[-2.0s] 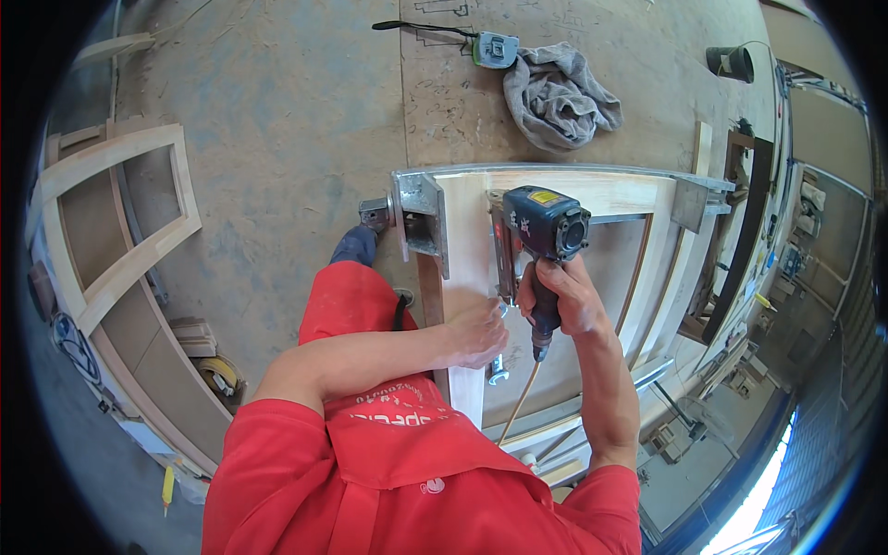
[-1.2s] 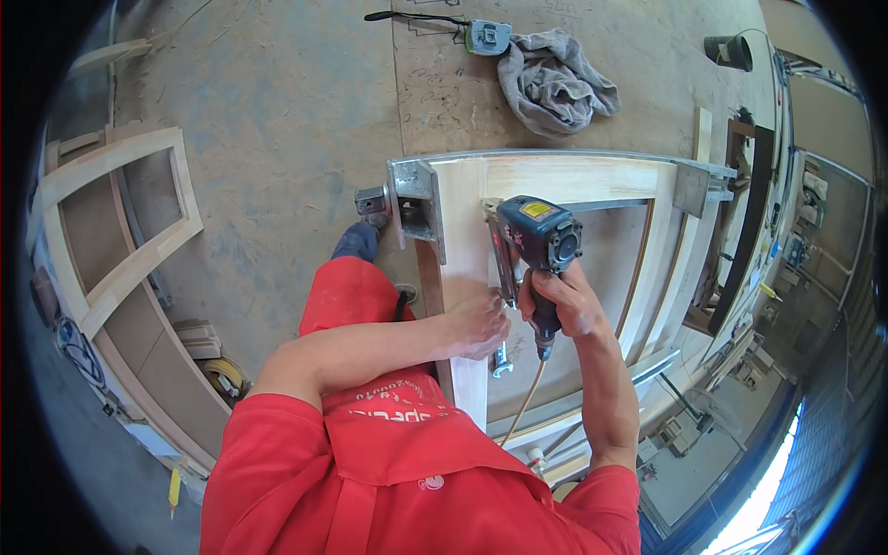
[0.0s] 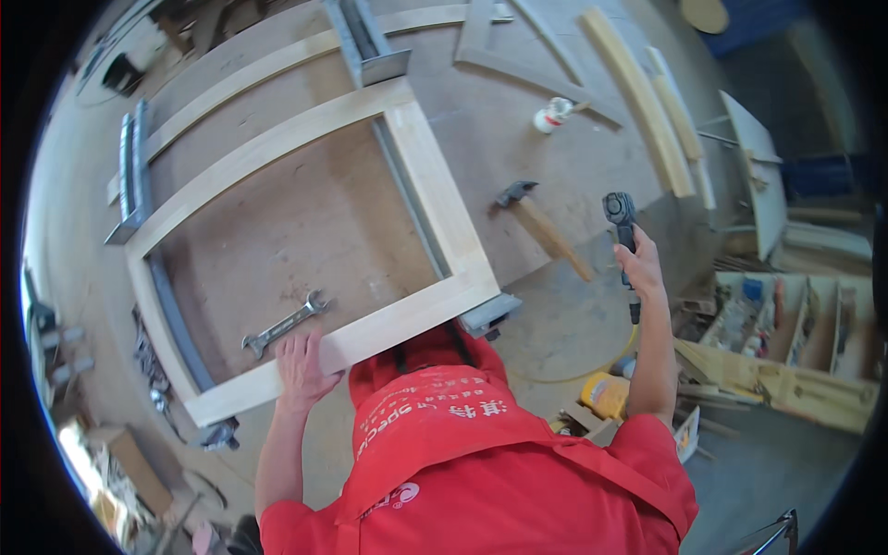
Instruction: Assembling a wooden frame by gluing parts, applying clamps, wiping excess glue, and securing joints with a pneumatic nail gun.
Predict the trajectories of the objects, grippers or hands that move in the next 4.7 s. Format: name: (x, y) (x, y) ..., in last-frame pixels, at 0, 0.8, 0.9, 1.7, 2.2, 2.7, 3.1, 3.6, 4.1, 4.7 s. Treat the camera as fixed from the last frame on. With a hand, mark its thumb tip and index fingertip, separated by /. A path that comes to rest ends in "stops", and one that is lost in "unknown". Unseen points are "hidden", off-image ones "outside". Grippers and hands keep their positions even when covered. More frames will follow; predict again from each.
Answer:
rectangular wooden frame: (298, 250) (291, 301) (275, 342) (322, 512) (348, 524) (383, 537) (416, 531) (434, 528) stops
left hand: (340, 371)/(321, 334) (346, 422)/(322, 400) (346, 449)/(322, 431) (404, 507)/(388, 511) (465, 491)/(465, 495) (503, 488)/(511, 482) (522, 476)/(529, 469) (554, 496)/(557, 490) (555, 490)/(559, 483) (487, 527)/(488, 525)
right hand: (614, 250)/(619, 233) (483, 230)/(486, 231) (485, 253)/(479, 245) outside/(331, 549) (353, 551)/(352, 544) outside outside outside outside (428, 489)/(430, 482)

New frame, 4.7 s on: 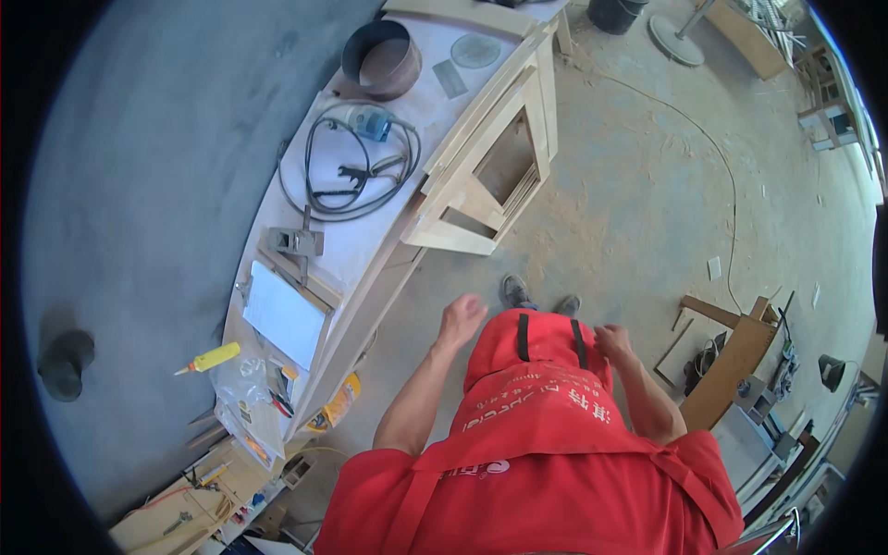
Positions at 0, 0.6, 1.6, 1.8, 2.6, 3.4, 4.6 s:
left hand: (487, 312)/(479, 302) (685, 331)/(687, 332) (603, 487)/(599, 486) (573, 520)/(571, 518) (526, 541)/(531, 535) outside outside
right hand: (593, 325)/(593, 334) (600, 373)/(594, 358) (523, 465)/(559, 452) (512, 488)/(545, 482) outside outside outside

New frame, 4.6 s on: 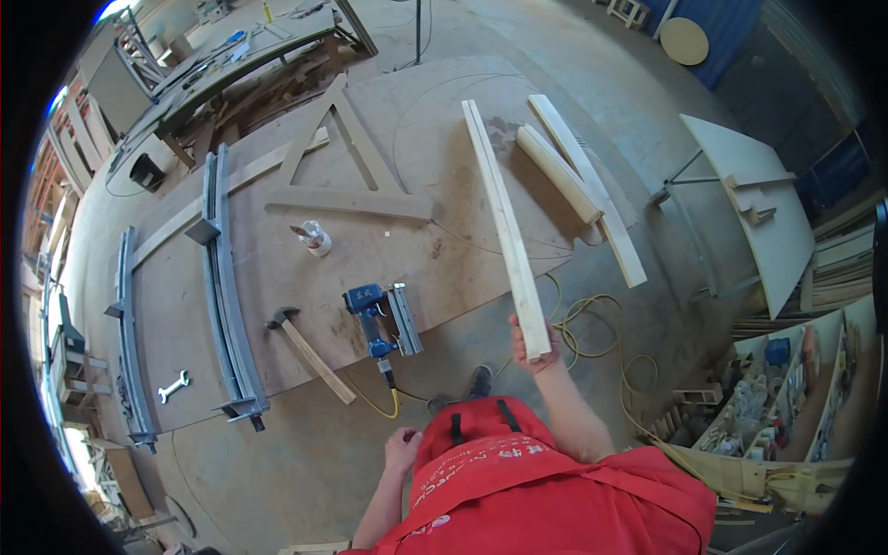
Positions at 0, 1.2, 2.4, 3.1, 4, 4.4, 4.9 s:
bundle of long grooved wooden rails: (505, 222) (499, 209) (509, 216) (423, 324) (207, 472) (164, 430) (159, 414)
left hand: (420, 436)/(415, 434) (567, 283)/(545, 277) (580, 292)/(550, 283) (469, 516)/(430, 476) (222, 544)/(200, 529) (150, 469)/(141, 459) (136, 423)/(133, 416)
right hand: (543, 320)/(512, 321) (564, 281)/(558, 274) (573, 269)/(561, 276) (425, 425)/(412, 416) (170, 460)/(176, 465) (138, 409)/(142, 412) (147, 407)/(152, 406)

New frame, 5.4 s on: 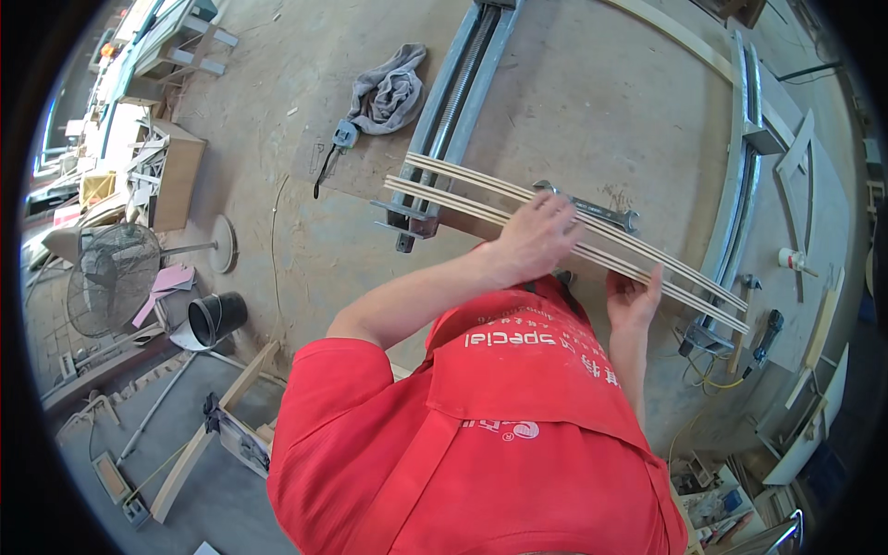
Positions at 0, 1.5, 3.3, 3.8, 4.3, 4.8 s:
bundle of long grooved wooden rails: (576, 236) (688, 233) (673, 249) stops
left hand: (564, 235)/(575, 222) (674, 222)/(681, 203) (729, 379)/(740, 366) (746, 460)/(748, 455) (798, 438)/(797, 438) (816, 389)/(816, 385)
right hand: (662, 263)/(636, 254) (775, 292)/(778, 287) (616, 445)/(615, 447) (703, 457)/(702, 455) (797, 428)/(798, 423) (828, 397)/(826, 392)

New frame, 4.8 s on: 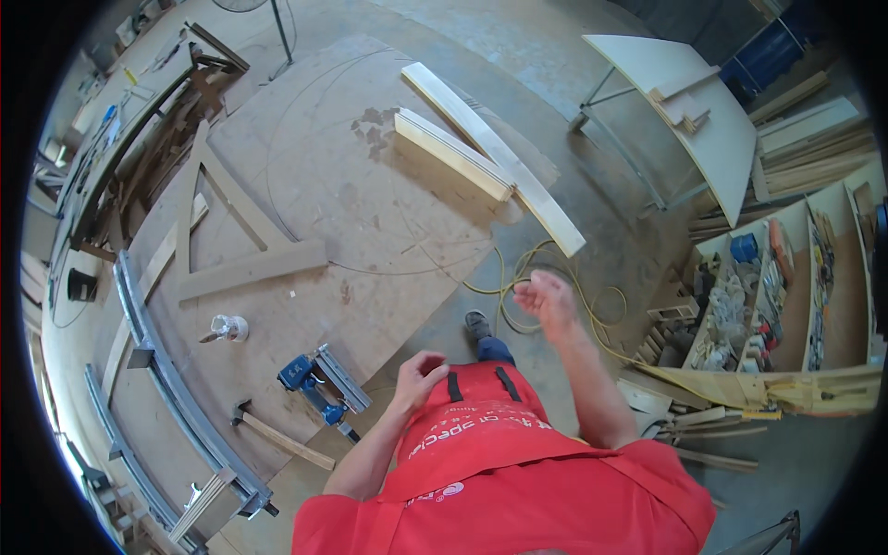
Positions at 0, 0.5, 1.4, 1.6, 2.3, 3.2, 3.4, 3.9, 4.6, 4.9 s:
bundle of short tenoned wooden rails: (454, 155) (448, 155) (428, 281) (427, 346) (415, 439) (390, 305) (388, 289) (378, 283) (405, 242) (407, 263)
left hand: (446, 369)/(443, 359) (471, 349)/(466, 350) (515, 339)/(457, 337) (480, 502)/(447, 471) outside (443, 322)/(378, 301) (417, 308)/(363, 284) (343, 337)/(325, 305) (364, 225)/(335, 197) (388, 219)/(377, 191)
right hand: (536, 277)/(525, 276) (508, 155)/(518, 134) (530, 362)/(511, 330) (510, 447)/(486, 439) outside (380, 303)/(353, 263) (359, 281)/(340, 241) (304, 264)/(301, 238) (396, 145)/(366, 154) (463, 135)/(451, 143)

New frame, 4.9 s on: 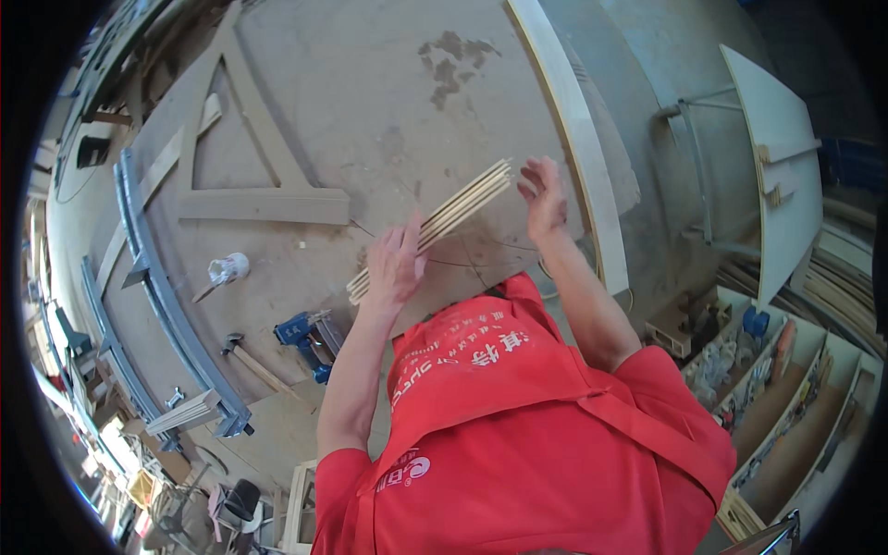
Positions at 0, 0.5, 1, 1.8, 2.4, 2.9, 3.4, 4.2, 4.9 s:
bundle of short tenoned wooden rails: (433, 229) (449, 207) (455, 202) (454, 208) (452, 210) (450, 210) (447, 211) (435, 259) (432, 274)
left hand: (425, 251)/(419, 215) (435, 232)/(418, 207) (438, 231)/(422, 205) (440, 233)/(421, 205) (438, 234)/(420, 208) (435, 235)/(418, 208) (434, 235)/(418, 209) (424, 281)/(406, 261) (427, 305)/(407, 278)
right hand: (554, 166)/(534, 160) (519, 174)/(522, 160) (527, 157)/(525, 146) (524, 174)/(529, 153) (522, 166)/(523, 161) (519, 173)/(520, 184) (533, 190)/(538, 197) (529, 204)/(539, 214) (527, 215)/(531, 220)

